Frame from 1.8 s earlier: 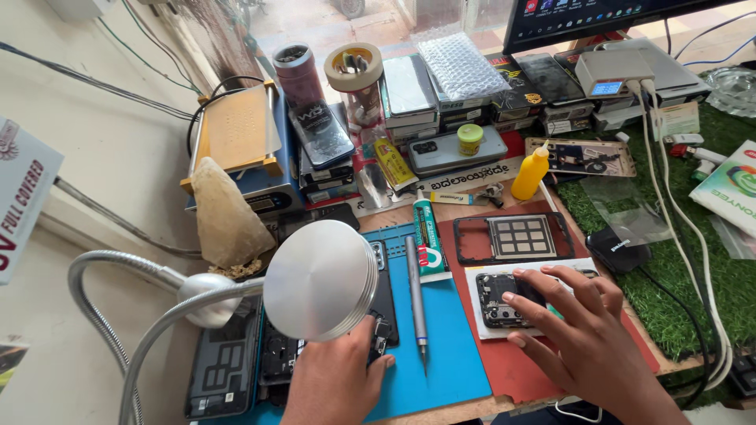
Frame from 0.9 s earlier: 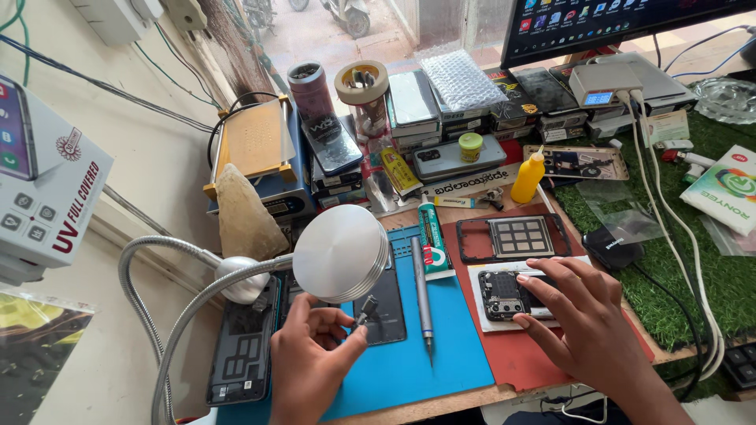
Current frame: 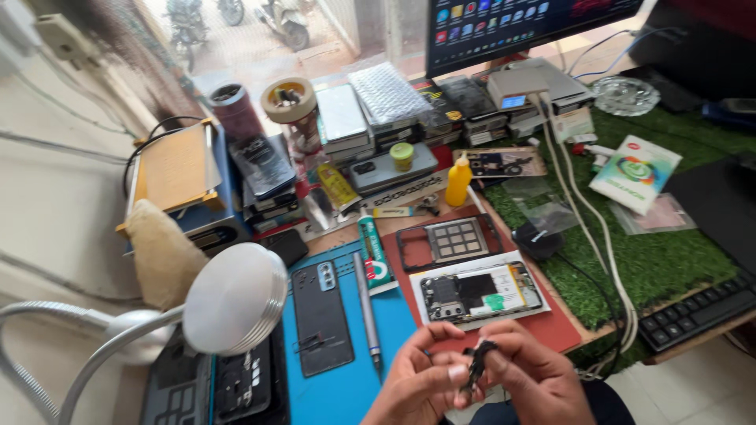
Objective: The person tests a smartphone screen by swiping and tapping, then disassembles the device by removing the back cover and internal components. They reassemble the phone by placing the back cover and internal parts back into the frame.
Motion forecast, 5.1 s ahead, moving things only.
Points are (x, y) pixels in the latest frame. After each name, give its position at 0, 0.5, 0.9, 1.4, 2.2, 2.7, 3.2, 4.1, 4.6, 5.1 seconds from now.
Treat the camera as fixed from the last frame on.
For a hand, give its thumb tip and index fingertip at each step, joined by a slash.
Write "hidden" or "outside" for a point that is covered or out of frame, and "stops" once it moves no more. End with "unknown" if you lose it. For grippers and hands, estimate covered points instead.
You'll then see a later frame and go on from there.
small black speaker module: (476, 365) (534, 282) (529, 282) (526, 282) (543, 282) (530, 288) (527, 282) stops
opened smartphone: (480, 293) (478, 291) (475, 291) (481, 292) (498, 291) (493, 292) (484, 289) stops
left hand: (457, 362)/(458, 332) (487, 340)/(475, 310) (483, 352)/(471, 300) (496, 346)/(483, 291) (509, 305)/(508, 282) (499, 314)/(494, 281) (507, 340)/(484, 284) stops
right hand: (499, 358)/(483, 348) (554, 292)/(542, 281) (546, 289)/(535, 275) (540, 292)/(530, 277) (552, 288)/(547, 269) (544, 296)/(535, 279) (541, 305)/(529, 276) stops

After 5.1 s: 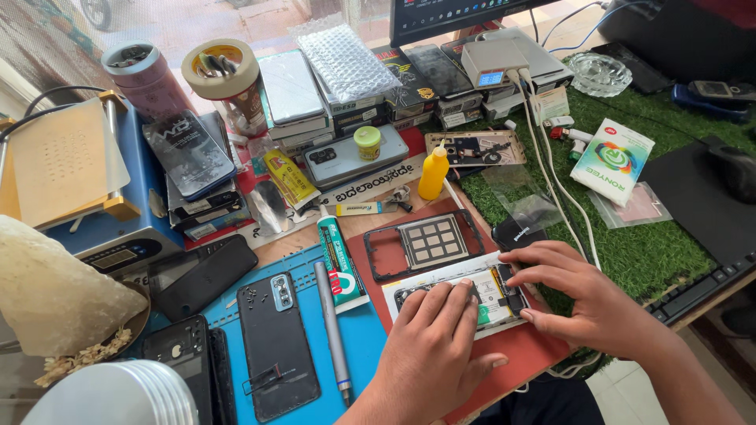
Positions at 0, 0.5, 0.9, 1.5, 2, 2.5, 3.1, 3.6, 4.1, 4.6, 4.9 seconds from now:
small black speaker module: (514, 292) (512, 294) (517, 294) hidden hidden hidden hidden hidden (504, 307) stops
opened smartphone: (468, 302) (465, 306) (465, 306) (461, 307) (458, 314) (442, 310) (439, 301) (448, 301) (437, 329) stops
left hand: (501, 362)/(467, 301) (499, 363)/(467, 301) (501, 362)/(466, 301) (498, 364)/(467, 301) (390, 267)/(394, 251) (426, 337)/(409, 305) (423, 331)/(416, 303) (424, 335)/(419, 303) (349, 284)/(342, 272) (345, 282)/(336, 274) (353, 278)/(340, 269)
right hand: (528, 318)/(514, 288) (528, 320)/(515, 294) (523, 311)/(505, 282) (527, 312)/(504, 281) (472, 325)/(461, 284) (460, 323)/(449, 291) (458, 321)/(447, 292) (481, 304)/(475, 274) (421, 275)/(401, 230) (423, 267)/(402, 230) (421, 250)/(409, 226)

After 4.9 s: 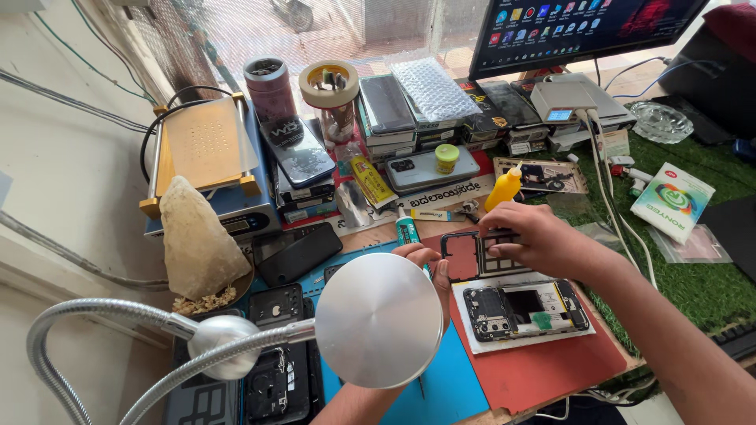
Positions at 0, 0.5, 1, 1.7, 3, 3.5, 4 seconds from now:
black phone midframe with grid plate: (494, 253) (473, 260) (392, 234) (378, 257) (528, 306) stops
left hand: (445, 262)/(432, 253) (441, 258)/(416, 235) (387, 236)/(326, 201) (360, 278)/(323, 187) (480, 344)/(467, 288) (479, 344)/(468, 292) (478, 344)/(468, 295)
right hand: (491, 253)/(481, 231) (475, 247)/(466, 233) (404, 260)/(407, 233) (398, 274)/(390, 241) (545, 346)/(512, 289) (552, 343)/(523, 290) (565, 338)/(541, 289)

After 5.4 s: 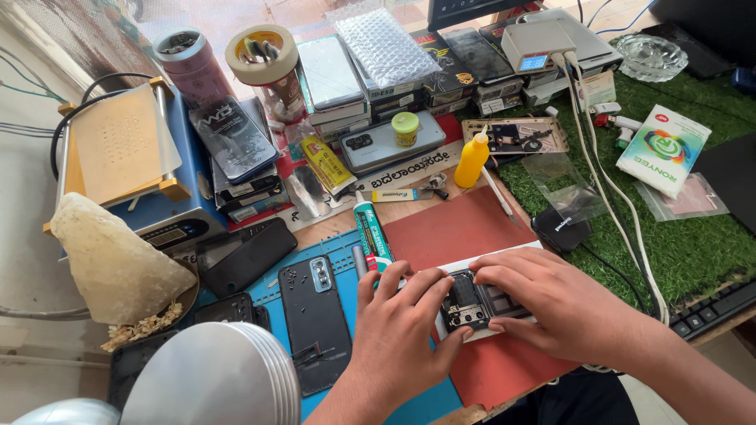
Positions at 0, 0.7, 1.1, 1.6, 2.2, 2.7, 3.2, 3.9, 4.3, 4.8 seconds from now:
opened smartphone: (496, 297) (505, 297) (509, 295) (509, 297) (497, 297) (493, 302) (486, 299) (490, 301) (512, 303) (502, 334)
left hand: (460, 338)/(443, 282) (463, 336)/(452, 284) (465, 334)/(455, 283) (475, 340)/(461, 289) (476, 327)/(461, 293) (461, 320)/(459, 302) (456, 318)/(453, 292) (463, 319)/(454, 300) (470, 320)/(464, 282) (461, 306)/(463, 297)
right hand: (495, 330)/(481, 281) (500, 327)/(490, 272) (509, 327)/(499, 281) (521, 331)/(508, 283) (524, 308)/(506, 275) (522, 311)/(511, 281) (528, 304)/(511, 276) (531, 305)/(519, 281) (528, 322)/(527, 310) (511, 350)/(508, 315)

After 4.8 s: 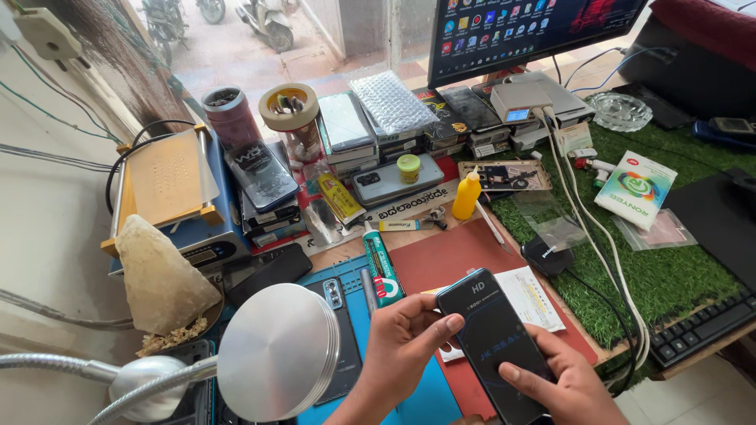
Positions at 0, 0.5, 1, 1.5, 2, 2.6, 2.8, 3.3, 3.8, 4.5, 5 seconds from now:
opened smartphone: (496, 345) (495, 354) (479, 339) (490, 356) (492, 357) (498, 349) (487, 350) (466, 347) (464, 346) (471, 346) (486, 349)
left hand: (459, 318)/(460, 312) (454, 317)/(456, 296) (469, 335)/(471, 305) (484, 358)/(489, 321) (487, 360)/(492, 327) (490, 367)/(490, 338) (482, 350)/(487, 320) (454, 320)/(457, 293) (457, 327)/(462, 302) (470, 342)/(463, 305) (493, 359)/(467, 315)
right hand: (507, 365)/(503, 335) (518, 379)/(520, 351) (498, 347)/(512, 319) (509, 319)/(505, 296) (494, 324)/(489, 294) (499, 339)/(500, 304) (522, 333)/(521, 299) (476, 329)/(486, 301) (469, 301)/(472, 276) (495, 323)/(498, 295) (522, 344)/(527, 316)

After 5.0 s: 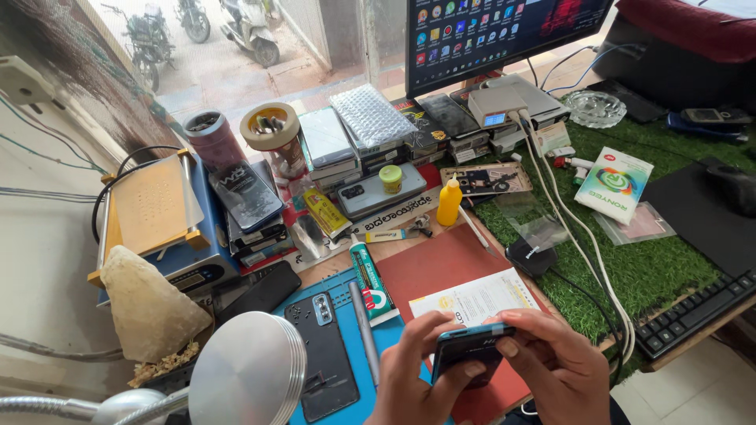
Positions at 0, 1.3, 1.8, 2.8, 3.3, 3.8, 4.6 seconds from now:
opened smartphone: (470, 354) (421, 328) (420, 335) (401, 323) (405, 329) (402, 349) (403, 350)
left hand: (475, 364)/(447, 322) (362, 292)/(374, 270) (351, 301)/(379, 279) (366, 290)/(355, 266) (361, 290)/(368, 279) (383, 324)/(391, 272) (376, 329)/(396, 270)
right hand: (507, 347)/(510, 318) (427, 381)/(456, 330) (432, 389)/(448, 342) (511, 349)/(505, 332) (445, 389)/(455, 348) (471, 409)/(449, 377) (466, 399)/(463, 373)

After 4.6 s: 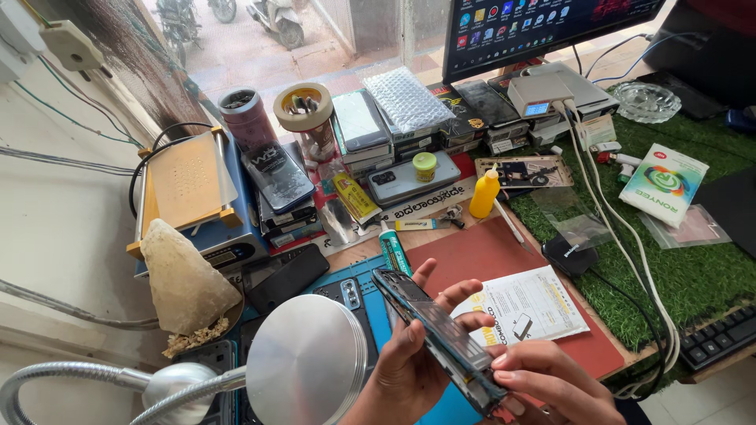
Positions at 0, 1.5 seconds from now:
opened smartphone: (438, 342) (420, 329)
black phone midframe with grid plate: (448, 333) (425, 312)
gray precision screwdriver: (390, 309) (563, 416)
left hand: (416, 320)/(432, 260) (432, 323)/(406, 261)
right hand: (500, 396)/(500, 370) (526, 397)/(551, 385)

